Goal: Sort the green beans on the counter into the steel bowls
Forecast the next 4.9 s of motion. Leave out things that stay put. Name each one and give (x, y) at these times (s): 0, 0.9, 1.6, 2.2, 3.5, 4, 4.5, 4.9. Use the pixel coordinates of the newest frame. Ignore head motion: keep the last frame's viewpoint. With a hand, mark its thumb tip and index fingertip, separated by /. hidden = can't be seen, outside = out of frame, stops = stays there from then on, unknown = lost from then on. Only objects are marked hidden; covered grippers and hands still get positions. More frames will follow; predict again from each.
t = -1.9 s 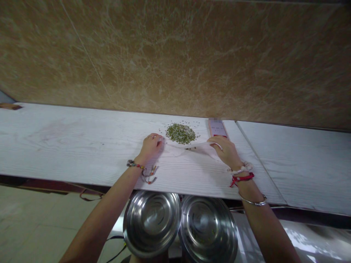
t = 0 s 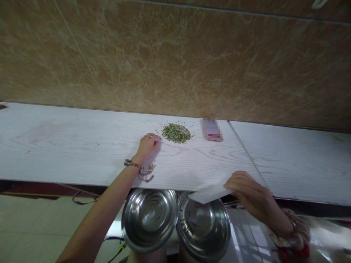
white paper card: (210, 193) (200, 133) (199, 138) (200, 139) (199, 142) (199, 142) (197, 145) (201, 156)
right hand: (231, 190)/(223, 190) (213, 135)/(208, 133) (211, 137)/(205, 137) (212, 137)/(207, 137) (211, 139)/(205, 139) (211, 140)/(205, 140) (209, 142)/(205, 143) (215, 152)/(210, 154)

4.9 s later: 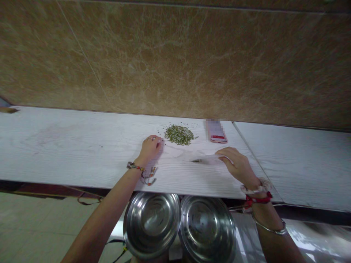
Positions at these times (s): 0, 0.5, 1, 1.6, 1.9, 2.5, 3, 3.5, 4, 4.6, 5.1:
white paper card: (204, 159) (215, 184) (219, 195) (198, 136) (197, 140) (198, 142) (199, 142) (198, 144) (197, 146) (199, 145) (201, 145)
right hand: (219, 155)/(214, 157) (235, 186)/(228, 188) (245, 197)/(236, 198) (210, 133)/(204, 133) (208, 139)/(202, 138) (211, 140)/(206, 139) (211, 140)/(205, 140) (211, 141)/(206, 141) (211, 143)/(206, 143) (212, 143)/(208, 143) (215, 143)/(210, 142)

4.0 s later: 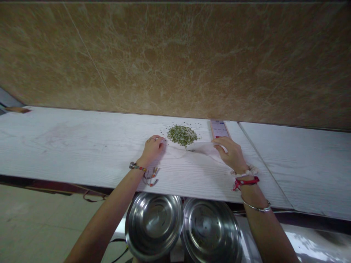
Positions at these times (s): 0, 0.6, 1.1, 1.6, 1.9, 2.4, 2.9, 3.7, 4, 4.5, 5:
white paper card: (200, 147) (203, 146) (205, 146) (206, 147) (206, 148) (207, 150) (207, 151) (206, 148) stops
right hand: (215, 144)/(210, 145) (216, 144)/(212, 144) (219, 144)/(214, 143) (220, 145)/(215, 144) (221, 146)/(216, 145) (222, 147)/(218, 147) (222, 148)/(217, 148) (219, 147)/(214, 146) stops

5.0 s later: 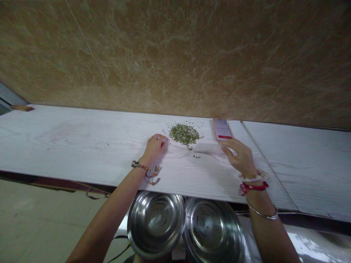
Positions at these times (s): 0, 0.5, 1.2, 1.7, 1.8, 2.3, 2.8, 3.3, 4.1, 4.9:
white paper card: (208, 148) (207, 149) (209, 143) (206, 146) (206, 147) (206, 149) (204, 152) (205, 160) (215, 173) (221, 202)
right hand: (222, 147)/(217, 147) (222, 147)/(216, 146) (223, 144)/(218, 142) (221, 145)/(215, 145) (221, 146)/(215, 145) (221, 147)/(216, 146) (219, 150)/(213, 151) (224, 156)/(218, 157) (233, 174)/(227, 172) (246, 204)/(236, 203)

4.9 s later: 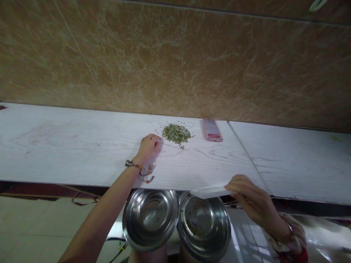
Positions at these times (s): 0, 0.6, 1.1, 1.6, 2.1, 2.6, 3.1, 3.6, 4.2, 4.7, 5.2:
white paper card: (211, 192) (201, 144) (191, 134) (194, 137) (193, 141) (194, 141) (194, 141) (195, 141) stops
right hand: (231, 191)/(223, 191) (217, 143)/(212, 142) (204, 133)/(199, 131) (205, 135)/(199, 133) (203, 138)/(198, 137) (206, 138)/(201, 137) (206, 138)/(201, 137) (207, 138)/(203, 137) stops

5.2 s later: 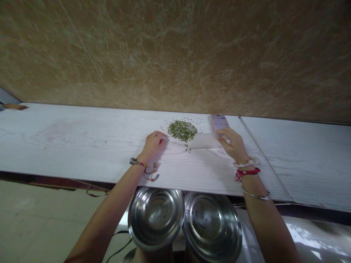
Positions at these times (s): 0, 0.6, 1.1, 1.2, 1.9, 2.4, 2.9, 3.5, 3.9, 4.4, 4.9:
white paper card: (204, 141) (203, 140) (204, 139) (206, 138) (199, 141) (205, 139) (201, 139) (200, 140) (200, 140) (200, 139) (197, 140)
right hand: (217, 137)/(212, 135) (217, 136)/(212, 135) (217, 136)/(212, 135) (218, 136)/(213, 134) (212, 138)/(207, 138) (217, 136)/(211, 135) (213, 136)/(208, 135) (212, 137)/(206, 137) (212, 138)/(207, 136) (212, 137)/(207, 135) (209, 137)/(203, 136)

